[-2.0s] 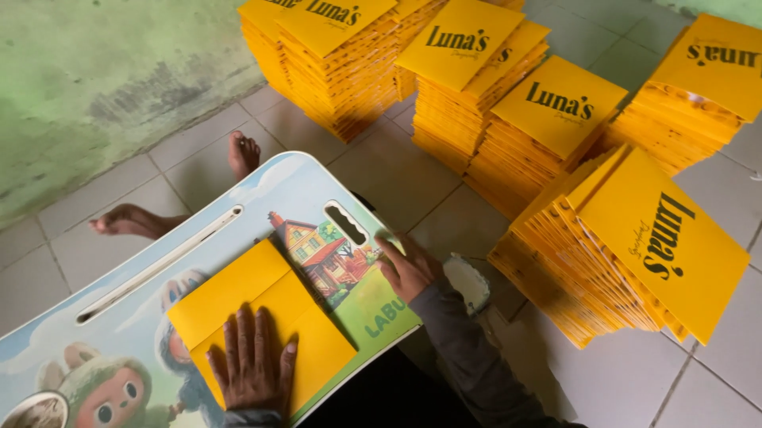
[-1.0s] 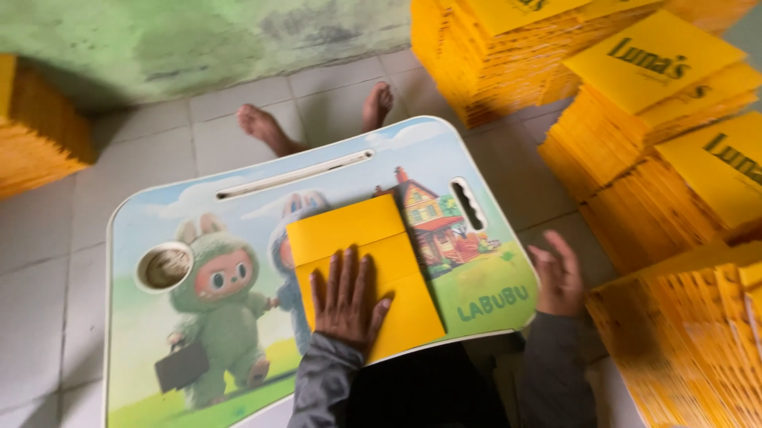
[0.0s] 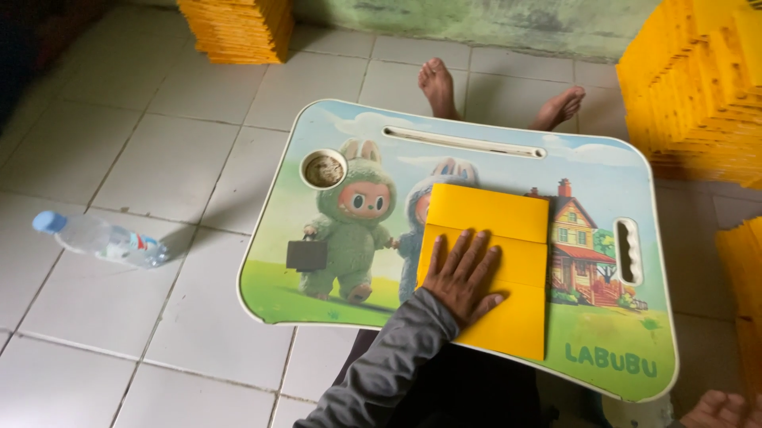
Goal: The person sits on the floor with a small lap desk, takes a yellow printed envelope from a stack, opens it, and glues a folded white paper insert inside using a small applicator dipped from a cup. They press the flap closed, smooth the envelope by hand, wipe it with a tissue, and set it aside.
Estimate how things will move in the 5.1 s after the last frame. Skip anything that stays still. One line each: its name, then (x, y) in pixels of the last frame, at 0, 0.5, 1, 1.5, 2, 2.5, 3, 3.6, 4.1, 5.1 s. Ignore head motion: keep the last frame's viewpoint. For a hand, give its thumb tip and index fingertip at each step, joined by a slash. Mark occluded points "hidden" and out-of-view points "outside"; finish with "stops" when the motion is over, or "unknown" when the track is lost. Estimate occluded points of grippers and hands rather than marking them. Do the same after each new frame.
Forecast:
yellow paper envelope: (486, 267) (486, 267) (486, 267) (486, 267) (506, 279) (494, 277) (494, 279) (498, 282) (494, 281) (494, 257)
left hand: (503, 299)/(495, 246) (505, 297)/(497, 246) (508, 293)/(505, 244) (510, 294)/(504, 244) (527, 304)/(532, 259) (503, 283)/(484, 241) (511, 294)/(502, 249) (517, 295)/(515, 250) (507, 298)/(520, 263) (309, 401)/(313, 386)
right hand: (761, 426)/outside outside outside outside (538, 307)/(547, 271) (519, 307)/(529, 268) (516, 290)/(529, 254) (525, 303)/(544, 262) (522, 306)/(538, 266) (519, 289)/(527, 257)

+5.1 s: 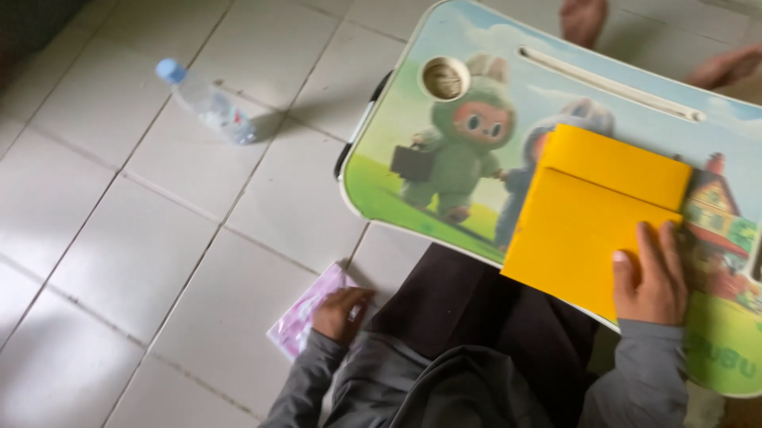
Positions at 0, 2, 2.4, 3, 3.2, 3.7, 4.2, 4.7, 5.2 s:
yellow paper envelope: (599, 218) (599, 222) (581, 237) (577, 222) (569, 220) (576, 218) stops
white tissue: hidden hidden (292, 316) (615, 248) (565, 197) (520, 194) (595, 225) (517, 241) (601, 198)
pink tissue packet: (311, 311) hidden (335, 322) (338, 302) stops
right hand: (620, 257)/(644, 226) (617, 264)/(646, 227) (597, 269)/(627, 234) (587, 258)/(598, 224) (535, 226)/(537, 186) (509, 231)/(500, 195) (570, 270)/(575, 224) (513, 270)/(496, 232) (554, 235)/(580, 187)

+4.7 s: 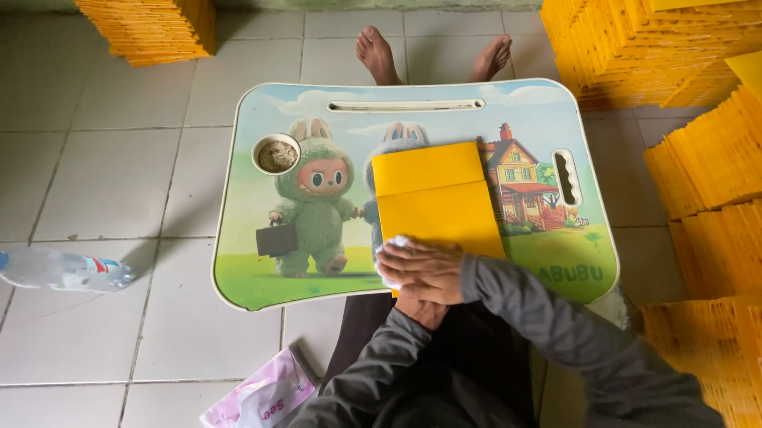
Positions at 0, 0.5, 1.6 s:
white tissue: (396, 259) (445, 196) (409, 223)
left hand: (441, 283)/(442, 271) (467, 291)/(472, 262) (465, 302)/(474, 277)
right hand: (403, 286)/(378, 259) (426, 239)/(427, 193) (424, 257)/(406, 236)

